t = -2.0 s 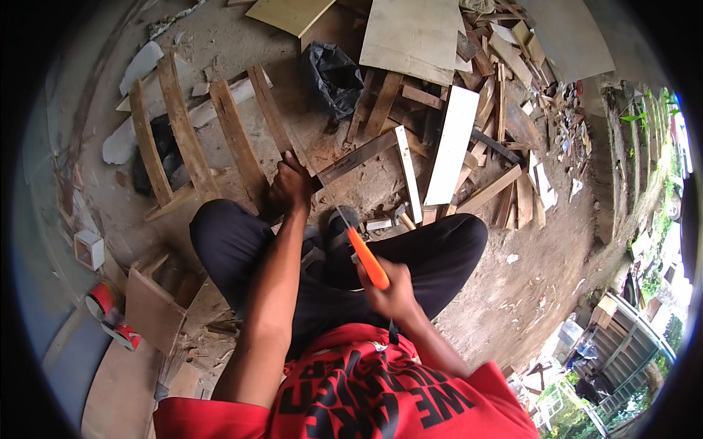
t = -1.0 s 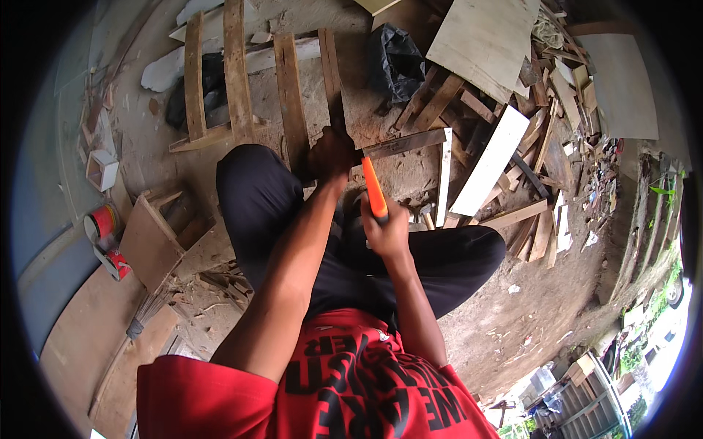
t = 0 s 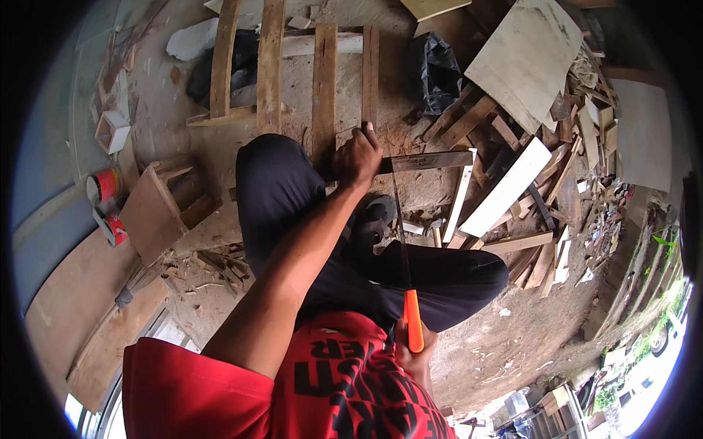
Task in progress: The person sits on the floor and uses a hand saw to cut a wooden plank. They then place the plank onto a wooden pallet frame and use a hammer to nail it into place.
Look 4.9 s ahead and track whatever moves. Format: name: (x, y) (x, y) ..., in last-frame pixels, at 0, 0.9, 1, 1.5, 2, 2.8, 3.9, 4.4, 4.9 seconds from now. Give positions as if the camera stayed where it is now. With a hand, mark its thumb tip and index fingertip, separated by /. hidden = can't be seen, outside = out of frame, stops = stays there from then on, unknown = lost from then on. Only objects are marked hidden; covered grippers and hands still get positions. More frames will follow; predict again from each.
hand saw with orange handle: (408, 274) (403, 200) (397, 164) (409, 246) (401, 185) (462, 225) (458, 234) (459, 231) (456, 225)
dark brown wooden plank: (393, 164) (395, 164) (389, 163) (400, 166) (398, 154) (408, 144) (408, 137) (402, 156) (400, 152)
left hand: (370, 126)/(360, 141) (372, 126)/(362, 140) (373, 128)/(363, 142) (372, 127)/(362, 141) (370, 121)/(361, 135) (389, 155)/(387, 134) (386, 144)/(385, 137) (385, 161)/(386, 147) (386, 164)/(387, 146)
right hand: (400, 319)/(403, 329) (400, 239)/(402, 249) (391, 198)/(394, 209) (402, 284)/(404, 292) (389, 214)/(391, 214) (436, 256)/(425, 264) (436, 261)/(426, 269) (438, 258)/(429, 267) (436, 253)/(426, 264)

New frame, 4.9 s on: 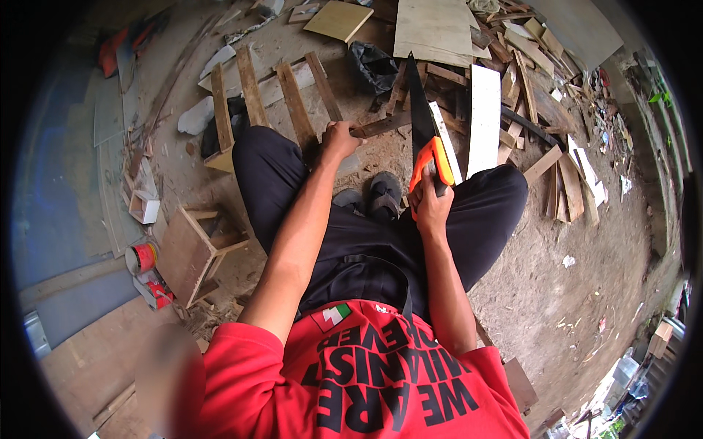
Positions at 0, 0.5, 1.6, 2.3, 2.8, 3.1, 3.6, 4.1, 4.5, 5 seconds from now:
left hand: (365, 142)/(360, 129) (364, 145)/(356, 132) (365, 129)/(360, 129) (364, 126)/(356, 129) (365, 128)/(358, 129) (364, 128)/(357, 127) (355, 118)/(348, 123) (366, 143)/(362, 130) (369, 140)/(363, 130) (369, 132)/(355, 127)

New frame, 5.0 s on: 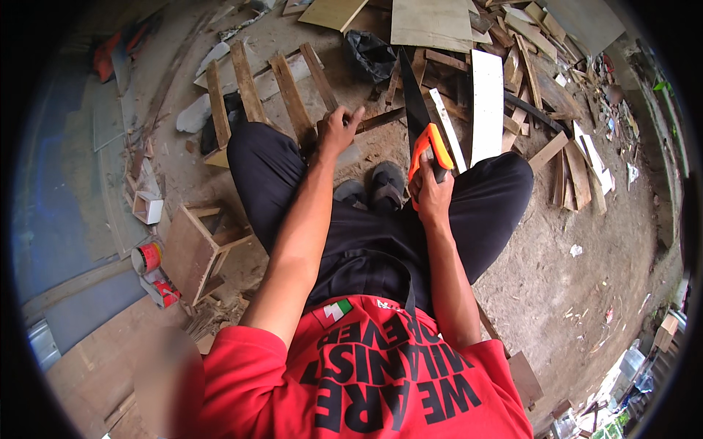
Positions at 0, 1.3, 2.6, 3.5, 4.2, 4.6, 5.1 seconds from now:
hand saw with orange handle: (420, 122) (411, 124) (403, 127) (396, 125) stops
left hand: (368, 123)/(354, 118) (360, 135)/(354, 122) (356, 143)/(349, 127) (350, 143)/(346, 128) (356, 136)/(342, 123) (347, 110)/(326, 111) (347, 108)/(332, 121)
right hand: (422, 155)/(425, 173) (412, 162)/(410, 179) (405, 165)/(409, 181) (400, 166)/(402, 177) (399, 165)/(401, 177) (402, 164)/(403, 167) (399, 156)/(399, 175)

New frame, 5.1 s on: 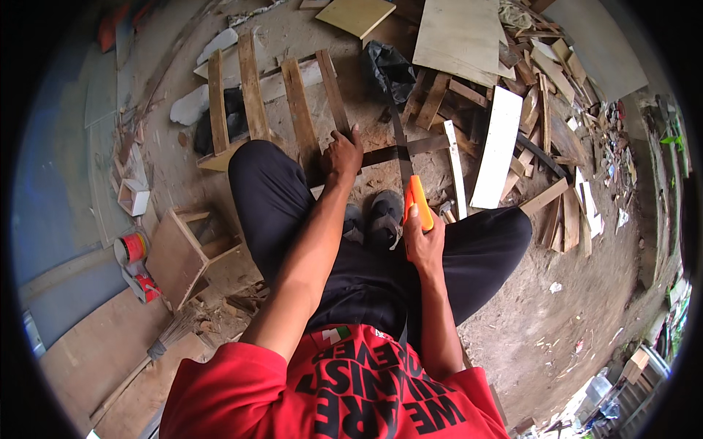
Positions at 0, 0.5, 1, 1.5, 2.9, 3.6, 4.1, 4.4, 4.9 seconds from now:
hand saw with orange handle: (408, 170) (390, 201) (414, 245) (406, 243) (379, 166) (410, 236) (376, 146) (400, 218) (383, 157)
right hand: (411, 205)/(406, 220) (391, 238)/(403, 260) (415, 301)/(427, 316) (408, 304)/(421, 318) (380, 191)/(388, 206) (410, 286)/(419, 301) (369, 161)/(379, 178) (399, 248)/(407, 265) (377, 174)/(389, 193)

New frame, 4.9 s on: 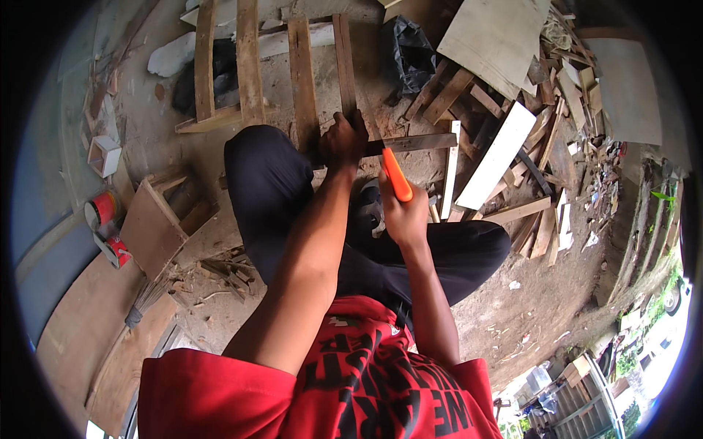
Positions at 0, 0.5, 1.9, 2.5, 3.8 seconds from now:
hand saw with orange handle: (389, 157) (399, 249) (385, 157) (405, 236) (387, 231)
right hand: (380, 177)/(387, 195) (392, 284)/(398, 301) (380, 183)/(387, 198) (400, 271)/(404, 283) (378, 265)/(384, 276)

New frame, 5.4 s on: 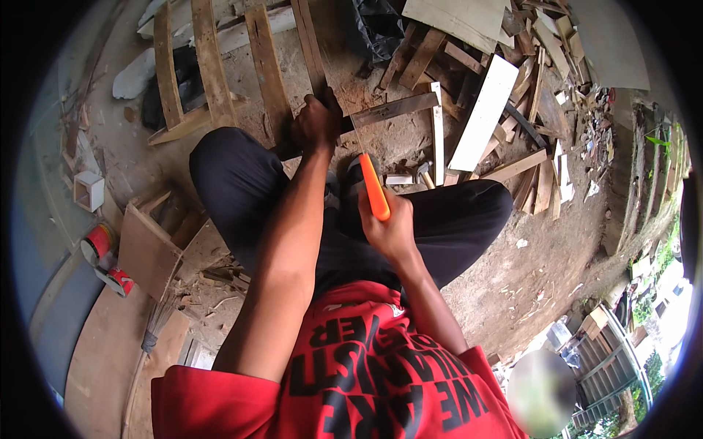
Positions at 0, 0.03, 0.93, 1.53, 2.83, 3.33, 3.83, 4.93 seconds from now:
hand saw with orange handle: (365, 162) (369, 172) (400, 171) (412, 98) (425, 117) stops
dark brown wooden plank: (357, 119) (356, 119) (301, 135) (294, 128) (315, 180) (315, 161) (300, 166) (326, 100)
left hand: (330, 90)/(314, 105) (330, 89)/(313, 104) (330, 84)/(314, 99) (317, 77)/(298, 83) (234, 144)/(292, 118) (250, 134)/(268, 117) (245, 138)/(241, 140) (293, 138)/(285, 128)
right hand: (362, 195)/(370, 202) (368, 209)/(374, 217) (395, 199)/(403, 211) (403, 141)/(407, 134) (339, 201)/(332, 206) (344, 185)/(348, 182) (330, 200)/(336, 171) (382, 155)/(406, 131)

